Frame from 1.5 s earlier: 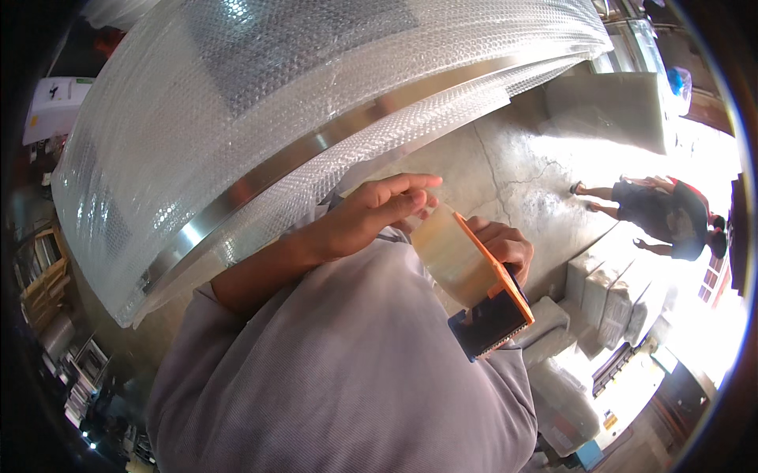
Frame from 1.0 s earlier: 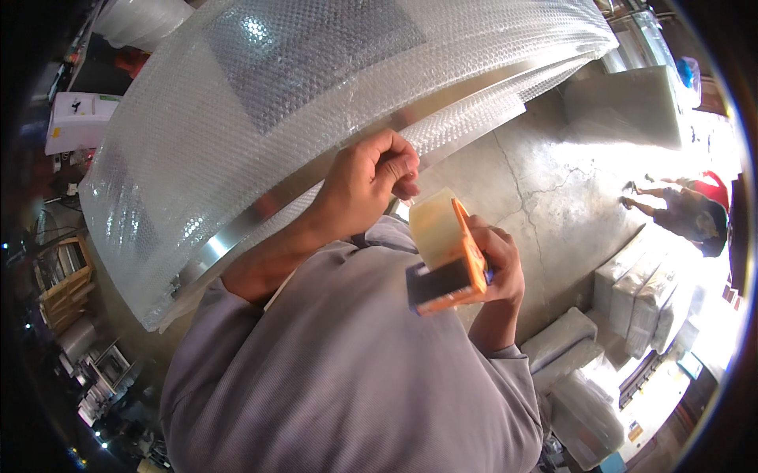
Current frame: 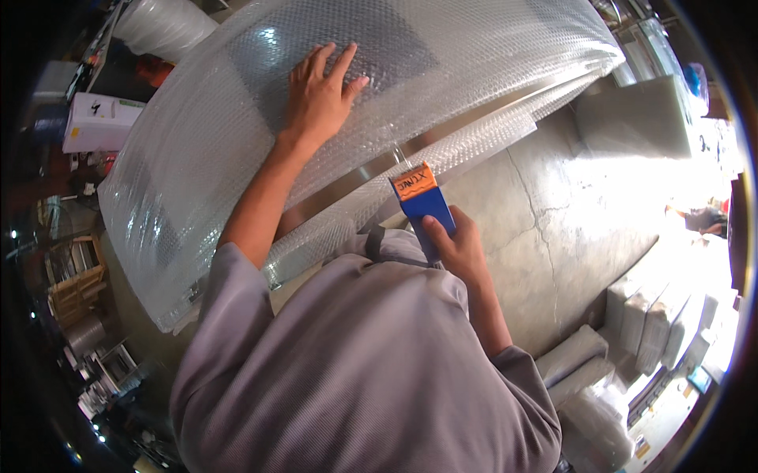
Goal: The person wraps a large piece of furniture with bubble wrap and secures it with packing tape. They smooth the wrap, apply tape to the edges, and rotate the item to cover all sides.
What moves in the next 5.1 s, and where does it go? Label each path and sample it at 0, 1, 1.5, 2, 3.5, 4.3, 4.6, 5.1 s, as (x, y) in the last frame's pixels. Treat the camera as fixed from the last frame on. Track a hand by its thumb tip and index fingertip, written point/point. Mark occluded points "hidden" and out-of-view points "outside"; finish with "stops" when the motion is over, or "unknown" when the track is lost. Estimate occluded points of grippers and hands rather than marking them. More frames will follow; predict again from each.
blue and orange packing tape dispenser: (424, 210) (437, 204) (442, 211) (442, 210) (398, 191) (411, 206) (435, 233) (363, 279)
left hand: (364, 84)/(355, 51) (395, 197)/(396, 189) (394, 169)/(392, 168) (381, 157)/(382, 153) (371, 155)/(369, 133) (362, 194)/(379, 163) (396, 227)/(391, 200) (328, 266)/(340, 260)
right hand: (425, 218)/(434, 223) (442, 212)/(447, 215) (445, 220)/(453, 224) (447, 222)/(456, 227) (398, 197)/(404, 201) (409, 201)/(422, 212) (437, 231)/(439, 242) (363, 300)/(367, 265)

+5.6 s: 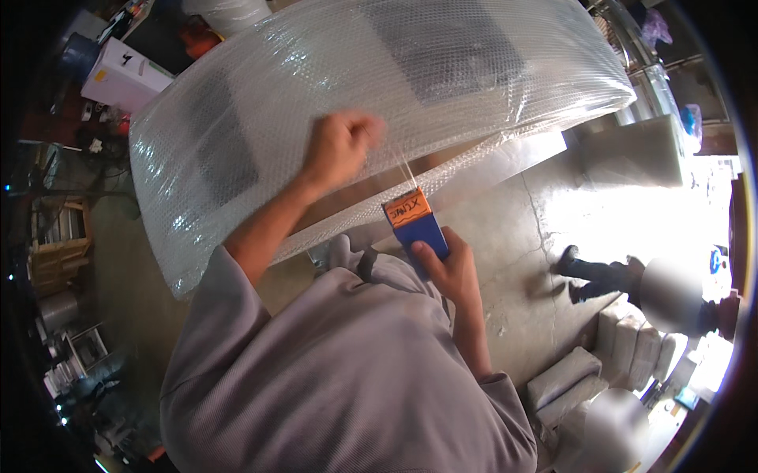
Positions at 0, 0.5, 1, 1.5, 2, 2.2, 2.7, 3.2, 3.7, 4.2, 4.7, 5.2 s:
blue and orange packing tape dispenser: (416, 231) (421, 228) (434, 224) (433, 222) (434, 223) (436, 223) (436, 227) (436, 231) (426, 236) (393, 207) (400, 209) (416, 218)
left hand: (379, 129)/(378, 128) (370, 113)/(367, 84) (372, 206)/(377, 198) (387, 198)/(386, 189) (393, 200)/(390, 200) (392, 189)/(389, 192) (387, 180)/(384, 183) (380, 174)/(378, 182) (377, 171)/(369, 179) (375, 177)/(370, 182) (371, 210)/(397, 188) (366, 203)/(388, 183)
right hand: (414, 244)/(427, 241) (422, 232)/(430, 245) (437, 228)/(440, 239) (437, 225)/(441, 233) (436, 231)/(442, 234) (439, 233)/(448, 235) (439, 236)/(448, 241) (441, 237)/(446, 248) (428, 247)/(433, 254) (392, 212)/(391, 211) (397, 208)/(405, 219) (401, 215)/(423, 214)

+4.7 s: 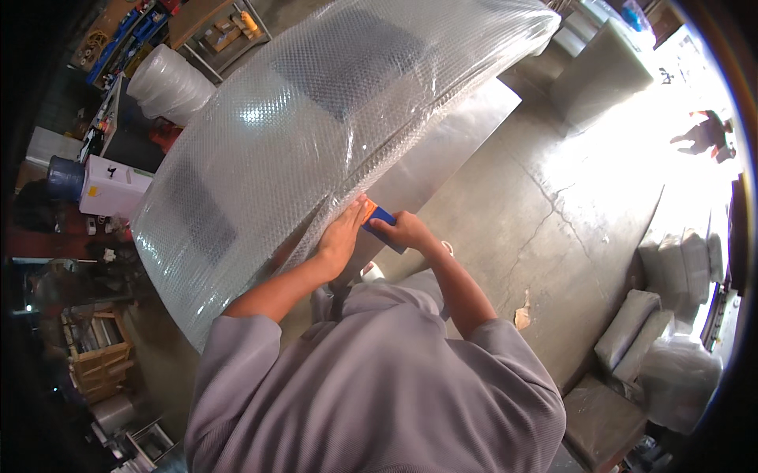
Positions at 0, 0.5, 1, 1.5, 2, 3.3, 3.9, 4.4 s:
blue and orange packing tape dispenser: (380, 222) (397, 226) (400, 324) (332, 346) (290, 303) (312, 314) (312, 323) (311, 328)
left hand: (351, 232)/(366, 204) (345, 228)/(357, 203) (372, 306)/(374, 296) (270, 311)/(274, 310) (213, 216)/(204, 204) (282, 289)/(277, 294) (268, 292)/(266, 297) (263, 288)/(257, 296)
right hand: (374, 222)/(391, 231) (381, 227)/(403, 219) (401, 335)/(408, 329) (332, 359)/(347, 347) (284, 311)/(310, 313) (307, 323)/(331, 316) (307, 335)/(331, 328) (305, 341)/(330, 330)

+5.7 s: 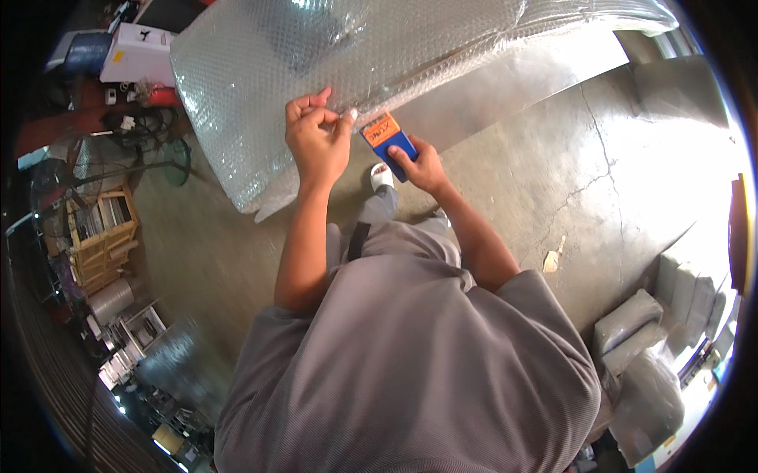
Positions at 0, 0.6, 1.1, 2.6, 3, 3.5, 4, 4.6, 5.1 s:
blue and orange packing tape dispenser: (391, 145) (390, 147) (407, 132) (329, 199) (351, 208) (353, 215) (329, 176) (341, 176) (406, 236)
left hand: (349, 117)/(340, 127) (367, 161)/(395, 132) (357, 151)/(380, 124) (259, 99)/(256, 89) (289, 129)/(256, 89) (316, 168)/(283, 144) (286, 178)/(269, 151) (301, 182)/(314, 157) (365, 209)/(358, 196)
right hand: (388, 148)/(397, 153) (380, 143)/(386, 147) (387, 136)/(410, 133) (324, 212)/(350, 209) (345, 217)/(365, 223) (351, 230)/(366, 221) (329, 183)/(334, 170) (338, 166)/(349, 181) (401, 238)/(403, 239)

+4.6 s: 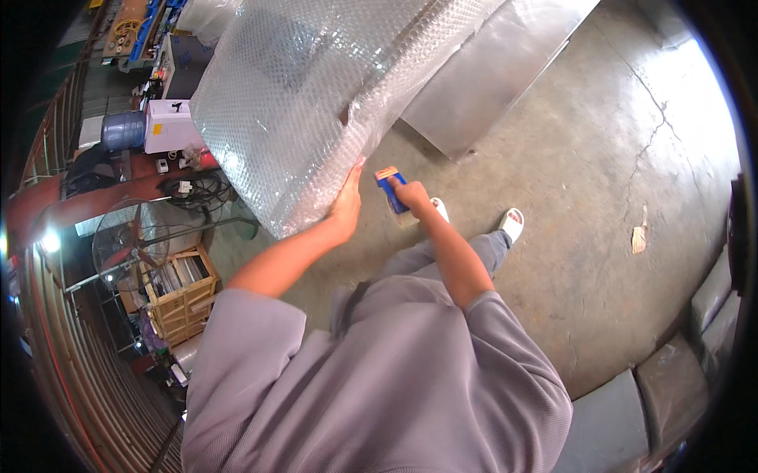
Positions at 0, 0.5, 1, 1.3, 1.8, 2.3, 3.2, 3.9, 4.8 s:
blue and orange packing tape dispenser: (394, 193) (471, 238) (407, 272) (405, 280) (359, 235) (336, 233) (311, 199) (247, 122) (281, 65)
left hand: (349, 204)/(357, 176) (421, 218)/(413, 208) (355, 257)/(373, 255) (377, 244)/(379, 242) (380, 158)/(386, 146) (321, 207)/(342, 166) (231, 137)/(258, 115) (230, 128)/(253, 122) (250, 74)/(256, 81)
right hand: (388, 183)/(405, 196) (465, 241)/(470, 243) (401, 288)/(418, 260) (401, 286)/(408, 282) (377, 218)/(358, 229) (363, 232)/(333, 234) (323, 209)/(311, 189) (254, 138)/(250, 119) (279, 76)/(285, 58)

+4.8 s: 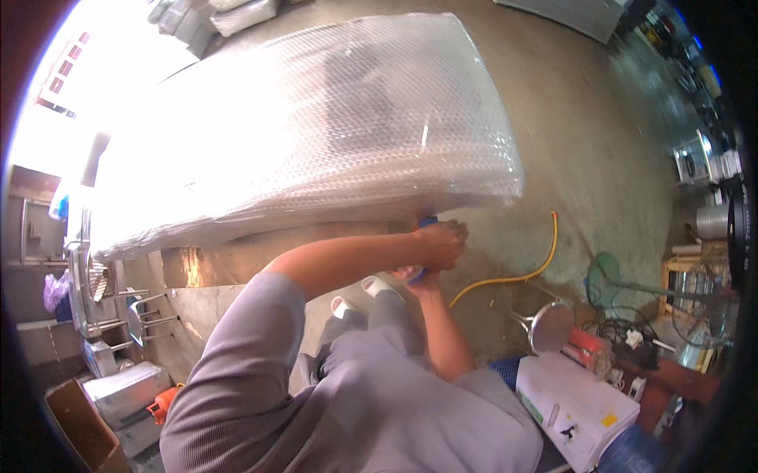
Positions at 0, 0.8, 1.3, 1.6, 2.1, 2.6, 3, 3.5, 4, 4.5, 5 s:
blue and orange packing tape dispenser: (419, 252) (431, 302) (555, 204) (545, 153) (526, 77) (431, 5) (353, 10) (236, 32) (171, 75) (138, 113) (131, 131)
left hand: (453, 265)/(454, 249) (393, 257)/(412, 236) (344, 132)/(290, 130) (342, 142)/(289, 158) (348, 125)/(310, 164) (349, 136)/(333, 180) (350, 142)/(378, 190) (199, 46)/(197, 65) (160, 86)/(163, 90) (112, 168)/(112, 170) (118, 197)/(112, 208)
right hand: (432, 244)/(408, 249) (433, 292)/(432, 299) (557, 194)/(551, 207) (544, 139)/(541, 154) (523, 66)/(523, 78) outside/(432, 10) (347, 6)/(352, 14) (236, 29)/(239, 34) (173, 66)/(171, 79) (137, 108)/(143, 112) (127, 128)/(137, 128)

